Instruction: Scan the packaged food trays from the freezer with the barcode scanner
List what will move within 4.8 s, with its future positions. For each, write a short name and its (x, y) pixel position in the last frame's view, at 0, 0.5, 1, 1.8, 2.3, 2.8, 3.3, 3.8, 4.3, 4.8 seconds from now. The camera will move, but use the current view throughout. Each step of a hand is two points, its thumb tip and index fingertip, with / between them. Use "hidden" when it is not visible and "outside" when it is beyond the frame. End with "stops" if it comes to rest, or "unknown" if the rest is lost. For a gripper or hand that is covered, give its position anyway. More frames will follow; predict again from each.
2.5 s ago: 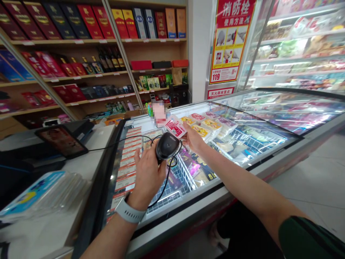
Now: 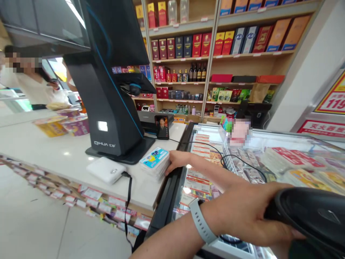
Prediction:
black barcode scanner: (310, 216) (308, 218) (324, 224) (301, 207) (294, 200) (273, 185) (244, 164) (248, 167) stops
stack of clear food trays: (155, 163) (154, 162) (190, 144) (203, 150) stops
blue-label food tray: (154, 158) (152, 156) (190, 138) (207, 145) (207, 144) (254, 153) (270, 157) stops
left hand: (314, 245)/(315, 200) (316, 249)/(318, 208) (301, 239)/(310, 202) (287, 222)/(297, 195) (280, 216)/(289, 190) (258, 196)/(268, 174) (241, 175)/(238, 159) (241, 178)/(242, 159) stops
right hand: (166, 176)/(159, 164) (165, 175)/(161, 162) (193, 157)/(192, 145) (221, 157)/(219, 147) (215, 150)/(213, 142) (260, 154)/(256, 156) (280, 162)/(271, 163) stops

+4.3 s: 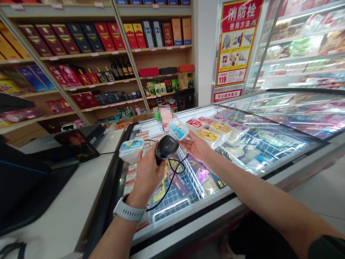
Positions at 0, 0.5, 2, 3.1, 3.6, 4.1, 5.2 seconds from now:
blue-label food tray: (178, 130) (177, 131) (208, 119) stops
blue-label food tray: (132, 145) (132, 145) (132, 145) (132, 145) (132, 147) hidden (180, 129)
right hand: (190, 131)/(183, 135) (189, 131)/(184, 136) (210, 115)/(211, 112) (157, 145)/(153, 137) (142, 150)/(139, 144) unknown

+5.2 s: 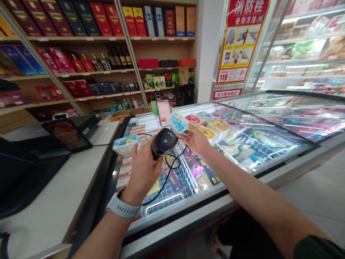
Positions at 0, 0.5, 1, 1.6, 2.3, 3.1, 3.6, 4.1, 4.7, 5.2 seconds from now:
blue-label food tray: (178, 124) (178, 124) (178, 123) (194, 119) (222, 123) stops
blue-label food tray: (125, 141) (125, 141) (125, 141) (125, 141) (125, 141) (125, 141) hidden hidden (181, 123) (180, 125)
right hand: (188, 122)/(185, 127) (188, 122)/(185, 126) (187, 123)/(184, 127) (201, 121)/(198, 116) (224, 128)/(221, 125) unknown

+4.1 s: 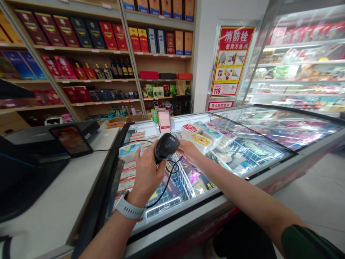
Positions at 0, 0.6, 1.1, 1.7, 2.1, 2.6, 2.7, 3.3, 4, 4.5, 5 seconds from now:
blue-label food tray: hidden (180, 132) (179, 133) (182, 131) (200, 136) stops
blue-label food tray: (129, 149) (129, 149) (129, 149) (129, 149) (129, 149) (129, 149) (129, 149) (129, 149) (157, 139) (176, 132) (183, 131)
right hand: (174, 143)/(173, 146) (189, 133)/(186, 135) (188, 135)/(186, 138) (190, 134)/(185, 132) (206, 140)/(205, 134) (204, 145)/(202, 138) (200, 147)/(197, 138) (146, 145)/(145, 146) unknown

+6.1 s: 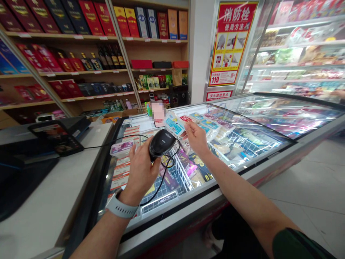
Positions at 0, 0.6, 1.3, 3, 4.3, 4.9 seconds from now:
blue-label food tray: (175, 124) (200, 111) (186, 120) stops
purple-label food tray: (121, 147) (121, 147) (121, 147) hidden (171, 124) (183, 118)
right hand: (185, 125)/(181, 126) (207, 118)/(205, 114) (191, 121)/(192, 121) unknown

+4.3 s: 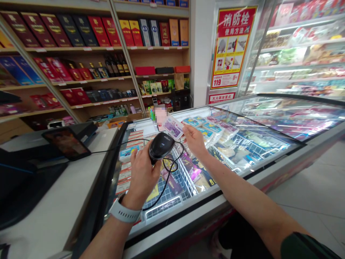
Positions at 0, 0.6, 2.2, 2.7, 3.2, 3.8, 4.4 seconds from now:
purple-label food tray: (174, 128) (186, 122) (203, 131) stops
blue-label food tray: (128, 151) (128, 151) (128, 151) hidden hidden (170, 131) (169, 132)
right hand: (183, 128)/(179, 129) (194, 128)/(190, 123) unknown

